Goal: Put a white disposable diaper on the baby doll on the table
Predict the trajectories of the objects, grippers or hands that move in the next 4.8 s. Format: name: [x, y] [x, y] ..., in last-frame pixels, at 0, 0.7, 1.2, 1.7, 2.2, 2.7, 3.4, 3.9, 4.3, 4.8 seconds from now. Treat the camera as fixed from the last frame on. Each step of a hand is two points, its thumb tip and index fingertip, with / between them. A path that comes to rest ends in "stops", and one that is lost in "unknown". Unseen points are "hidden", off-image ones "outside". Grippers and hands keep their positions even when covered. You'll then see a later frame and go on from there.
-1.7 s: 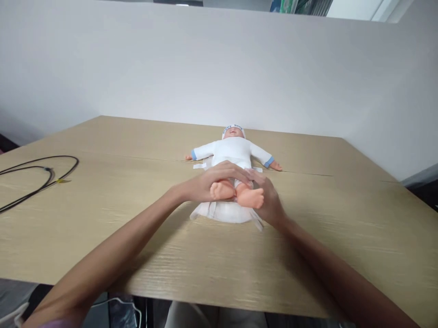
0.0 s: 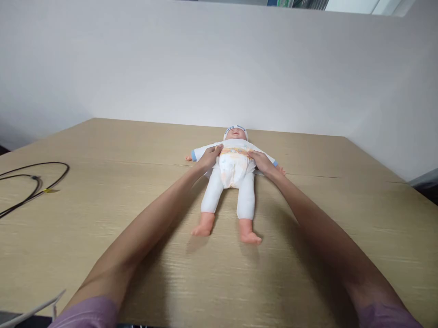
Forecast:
baby doll in white outfit: [233, 164] [233, 164] [231, 191] [231, 191] [232, 191] [232, 192] [234, 192] stops
white disposable diaper: [233, 168] [235, 195] [235, 204] [235, 205] [234, 205] [234, 206] [229, 201] [229, 200] [231, 200] [233, 199]
left hand: [228, 142]/[219, 155] [216, 164]/[212, 173] [264, 192]/[257, 182] [260, 197]/[255, 181] [258, 196]/[254, 182] [260, 194]/[260, 168] [198, 198]/[189, 199] [209, 177]/[199, 192] [219, 168]/[222, 179] [219, 181]/[223, 177]

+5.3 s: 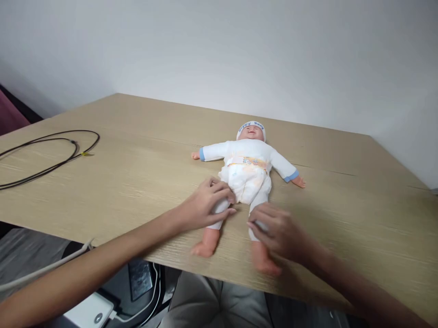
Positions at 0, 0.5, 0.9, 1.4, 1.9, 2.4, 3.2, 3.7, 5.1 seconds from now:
left hand: [237, 212]/[235, 204] [241, 199]/[230, 195] [239, 199]/[237, 196] [240, 191]/[226, 188] [238, 191]/[228, 184] [237, 190]/[230, 182] [233, 191]/[228, 185] [238, 189]/[234, 190] [238, 160]/[232, 159]
right hand: [252, 220]/[252, 225] [249, 200]/[256, 206] [250, 208]/[250, 203] [252, 200]/[266, 193] [254, 198]/[258, 196] [256, 194]/[255, 196] [256, 196]/[260, 199] [257, 194]/[258, 199] [260, 166]/[261, 165]

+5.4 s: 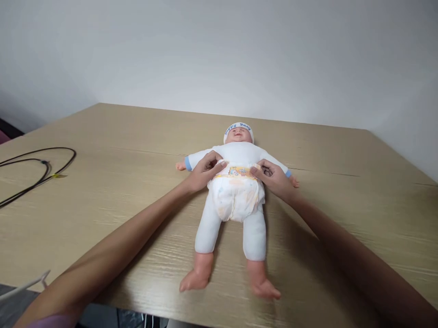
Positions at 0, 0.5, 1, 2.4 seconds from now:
baby doll in white outfit: [236, 182] [236, 180] [273, 230] hidden
white disposable diaper: [235, 192] [236, 191] [283, 248] outside
left hand: [227, 163]/[220, 168] [204, 156]/[201, 157] unknown
right hand: [251, 168]/[257, 174] [269, 166]/[269, 166] [301, 202]/[288, 189] unknown

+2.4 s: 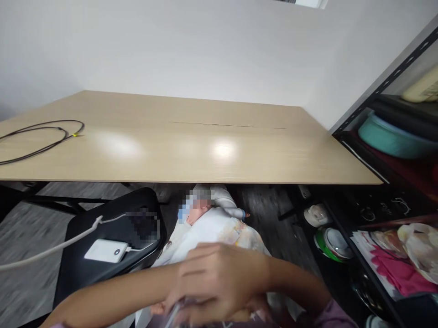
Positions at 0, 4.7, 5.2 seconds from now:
white disposable diaper: [245, 239] [233, 240] [244, 246]
right hand: [173, 324]/[170, 311] [234, 223]/[230, 217] [240, 215]/[239, 221]

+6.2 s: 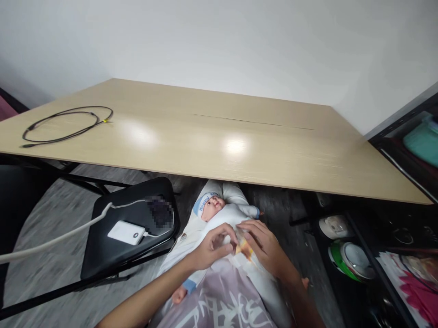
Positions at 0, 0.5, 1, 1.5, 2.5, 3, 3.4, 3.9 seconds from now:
white disposable diaper: [248, 251] [247, 250] [248, 252] [246, 251] [244, 251] [244, 251] [244, 249] [239, 249]
left hand: [234, 250]/[236, 246] [246, 251]/[248, 242] [244, 250]/[244, 248] [245, 253]/[228, 261] [248, 259]/[252, 243] [250, 256]/[258, 230] [247, 252]/[260, 229] [243, 253]/[254, 228]
right hand: [247, 234]/[237, 229] [246, 233]/[238, 228] [241, 256]/[235, 232] [227, 274]/[231, 232] [228, 268]/[229, 233] [234, 253]/[232, 231] [244, 246]/[239, 229] [238, 247]/[227, 231]

